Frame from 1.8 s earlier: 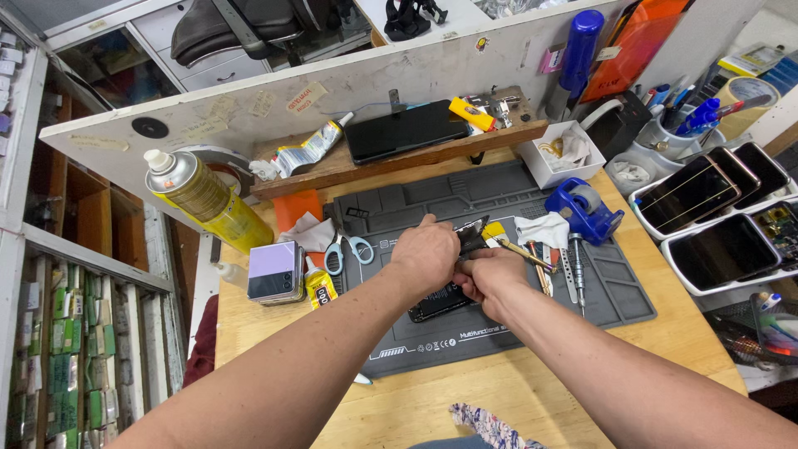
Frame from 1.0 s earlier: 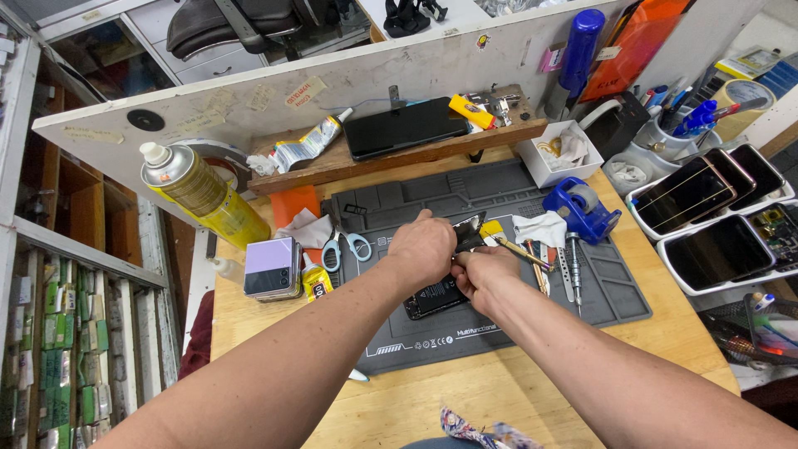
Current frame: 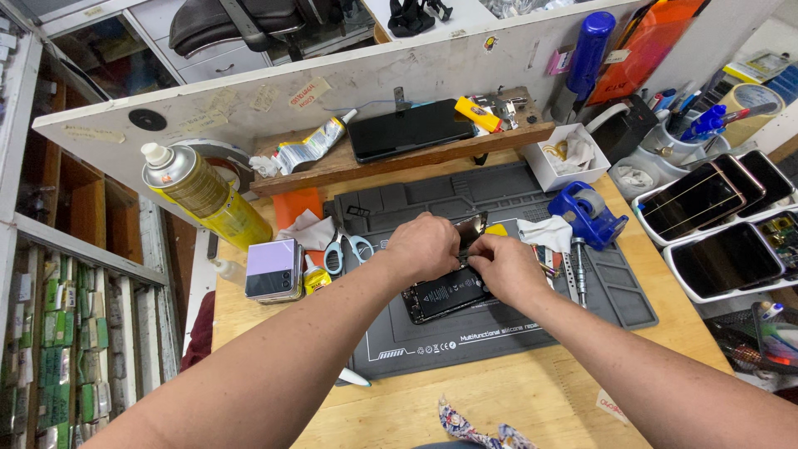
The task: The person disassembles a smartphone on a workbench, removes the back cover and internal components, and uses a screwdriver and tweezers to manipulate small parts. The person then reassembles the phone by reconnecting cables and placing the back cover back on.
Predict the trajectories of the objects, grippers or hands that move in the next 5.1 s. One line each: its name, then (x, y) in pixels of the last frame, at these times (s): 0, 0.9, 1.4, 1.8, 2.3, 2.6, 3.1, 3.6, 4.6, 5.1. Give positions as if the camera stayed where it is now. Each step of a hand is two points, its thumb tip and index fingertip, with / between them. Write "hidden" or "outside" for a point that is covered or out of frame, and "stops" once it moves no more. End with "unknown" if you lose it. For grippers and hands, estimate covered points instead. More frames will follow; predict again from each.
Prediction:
phone screen panel with metal backing: (468, 232) (448, 239) stops
small metal connector bracket: hidden (493, 184) (513, 199) hidden hidden hidden hidden hidden hidden hidden
left hand: (447, 268)/(447, 260) (426, 247)/(427, 230) (422, 261)/(423, 258) (419, 248)/(421, 250) (421, 237)/(425, 245) (421, 236)/(426, 247) (422, 236)/(427, 247) (422, 236)/(427, 248) (417, 248)/(422, 250) (418, 249)/(426, 244)
right hand: (470, 260)/(473, 254) (506, 188)/(509, 183) (517, 183)/(512, 178) (489, 263)/(488, 250) (466, 266)/(470, 262) (467, 268)/(461, 261) (470, 274)/(475, 263) (469, 272)/(472, 266) (493, 251)/(491, 245) (483, 256)/(481, 241)

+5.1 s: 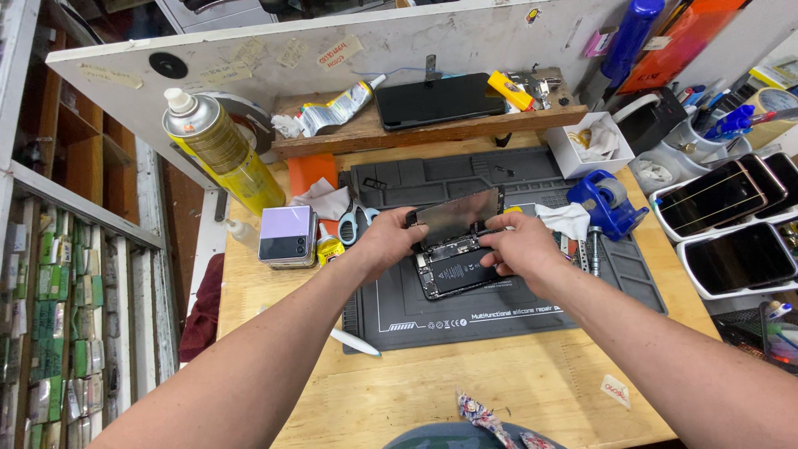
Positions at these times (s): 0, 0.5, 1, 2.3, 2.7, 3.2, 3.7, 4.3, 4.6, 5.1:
opened black phone body with exposed battery: (464, 266) (464, 266) (464, 266) (466, 266) (463, 268) (449, 272) (461, 263) (505, 253) (507, 253) (471, 265)
phone screen panel with metal backing: (456, 218) (456, 216) (455, 216) (457, 216) (457, 217) (458, 214) (465, 213) (468, 210) (469, 210) (433, 207)
left hand: (428, 229)/(435, 224) (427, 228)/(434, 229) (428, 227)/(435, 229) (429, 228)/(436, 229) (430, 228)/(436, 230) (430, 226)/(436, 229) (438, 226)/(447, 226) (444, 225)/(453, 227) (445, 226)/(451, 228) (411, 210)/(413, 214)
right hand: (492, 241)/(490, 226) (487, 239)/(488, 225) (481, 244)/(491, 227) (485, 237)/(488, 224) (487, 237)/(492, 219) (456, 250)/(460, 242) (444, 259)/(448, 253) (445, 260)/(450, 261) (449, 259)/(455, 258) (510, 247)/(513, 234)

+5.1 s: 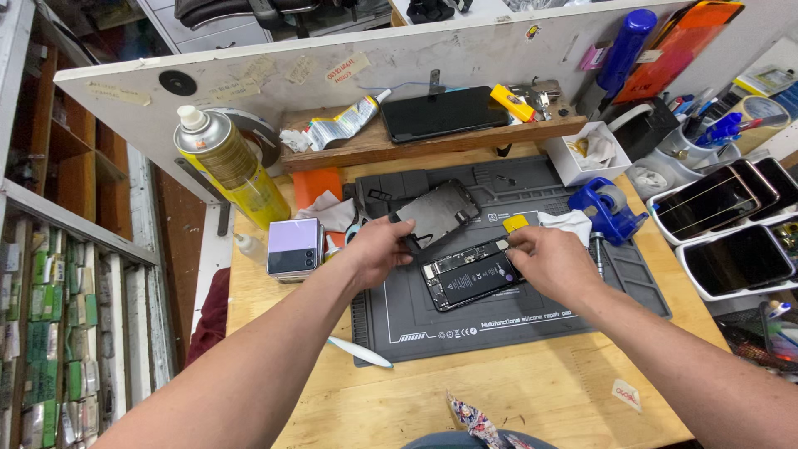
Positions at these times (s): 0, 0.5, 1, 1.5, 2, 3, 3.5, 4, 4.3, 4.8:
opened black phone body with exposed battery: (475, 273) (457, 293) (485, 267) (445, 278) (430, 252) (458, 248) (455, 252) (457, 259) stops
phone screen panel with metal backing: (435, 217) (505, 258) (589, 231) (525, 225) (481, 232) (499, 220) stops
left hand: (413, 220)/(415, 224) (444, 239)/(437, 250) (468, 296)/(452, 241) (438, 274)/(434, 274) (417, 257)/(417, 251) (428, 249)/(438, 242) (435, 244)/(439, 246) (425, 235)/(434, 235) (430, 240)/(441, 234) (423, 236)/(433, 234)
right hand: (512, 254)/(514, 242) (509, 228)/(496, 244) (616, 223)/(595, 231) (545, 221)/(530, 225) (494, 227)/(503, 217) (479, 264)/(469, 271) (474, 271)/(466, 276) stops

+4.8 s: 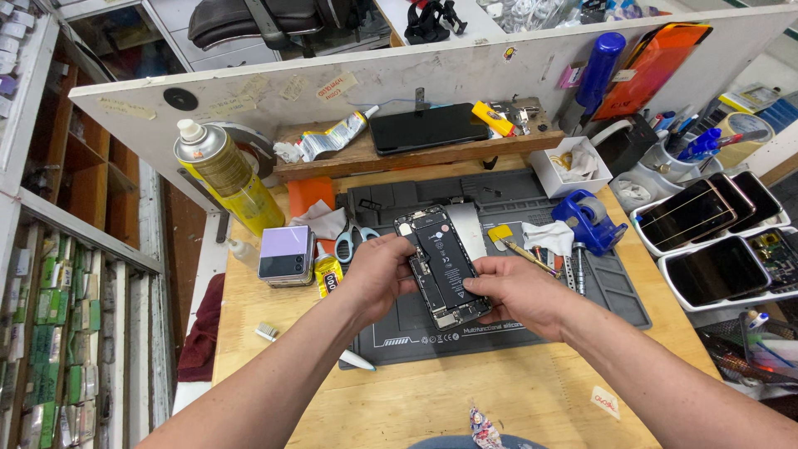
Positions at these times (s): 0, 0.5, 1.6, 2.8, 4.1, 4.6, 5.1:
opened black phone body with exposed battery: (444, 267) (453, 269) (458, 275) (457, 272) (427, 249) (436, 260) (439, 269)
left hand: (413, 245)/(422, 243) (426, 255)/(439, 244) (434, 254)/(444, 247) (438, 265)/(444, 256) (407, 250)/(409, 241) (376, 231)/(398, 238) (385, 265)/(405, 260)
right hand: (464, 282)/(455, 286) (447, 262)/(465, 221) (443, 272)/(459, 234) (475, 248)/(457, 240) (486, 257)/(470, 263) (494, 252)/(480, 259) (498, 247)/(483, 245)

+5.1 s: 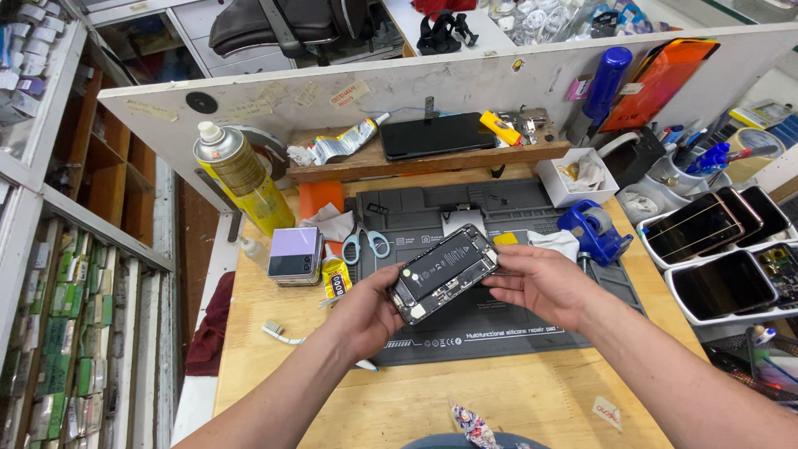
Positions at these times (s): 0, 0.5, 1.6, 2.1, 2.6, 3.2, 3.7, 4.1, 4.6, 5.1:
opened black phone body with exposed battery: (444, 274) (442, 293) (461, 313) (463, 316) (464, 314) (463, 316) (464, 309) (465, 310) (447, 283) (460, 254)
left hand: (390, 269)/(411, 265) (403, 285)/(420, 283) (424, 268)/(423, 258) (422, 278)/(424, 275) (421, 276)/(423, 272) (424, 281)/(426, 273) (423, 283)/(426, 272) (423, 283)/(428, 273) (403, 255)/(420, 269) (393, 259)/(415, 270)
right hand: (503, 254)/(489, 252) (488, 253)/(475, 253) (459, 276)/(448, 266) (448, 273)/(449, 243) (445, 266)/(442, 267) (444, 264)/(438, 268) (451, 276)/(449, 257) (454, 278)/(448, 264) (459, 315)/(450, 261) (455, 225)/(435, 244)

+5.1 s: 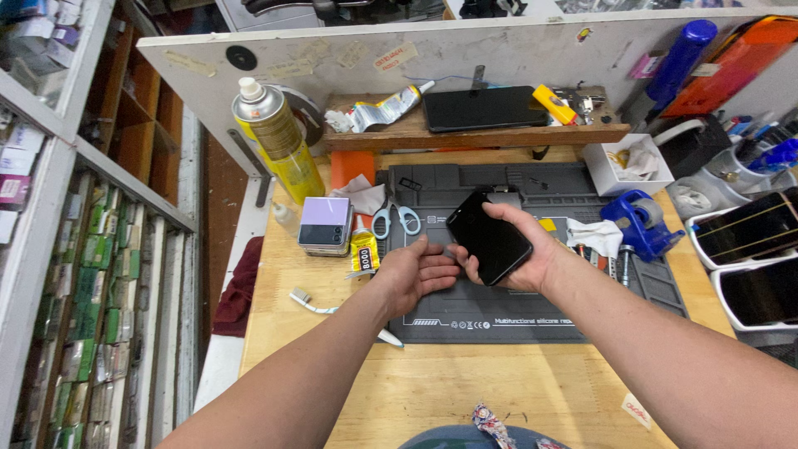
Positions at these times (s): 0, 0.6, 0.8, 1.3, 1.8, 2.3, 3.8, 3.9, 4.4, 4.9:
opened black phone body with exposed battery: (490, 237) (464, 271) (467, 273) (466, 299) (466, 305) (462, 303) stops
left hand: (419, 237)/(440, 249) (444, 249)/(452, 249) (447, 254)/(449, 254) (445, 229)/(442, 220) (439, 231)/(437, 229) (436, 205)/(440, 200) (441, 256)/(444, 245) (447, 257)/(446, 246) (454, 252)/(446, 247) (447, 250)/(444, 245)
right hand: (488, 207)/(465, 225) (455, 306)/(483, 243) (458, 310)/(486, 246) (472, 292)/(482, 260) (477, 292)/(479, 267) (484, 288)/(483, 271) (484, 306)/(487, 289) stops

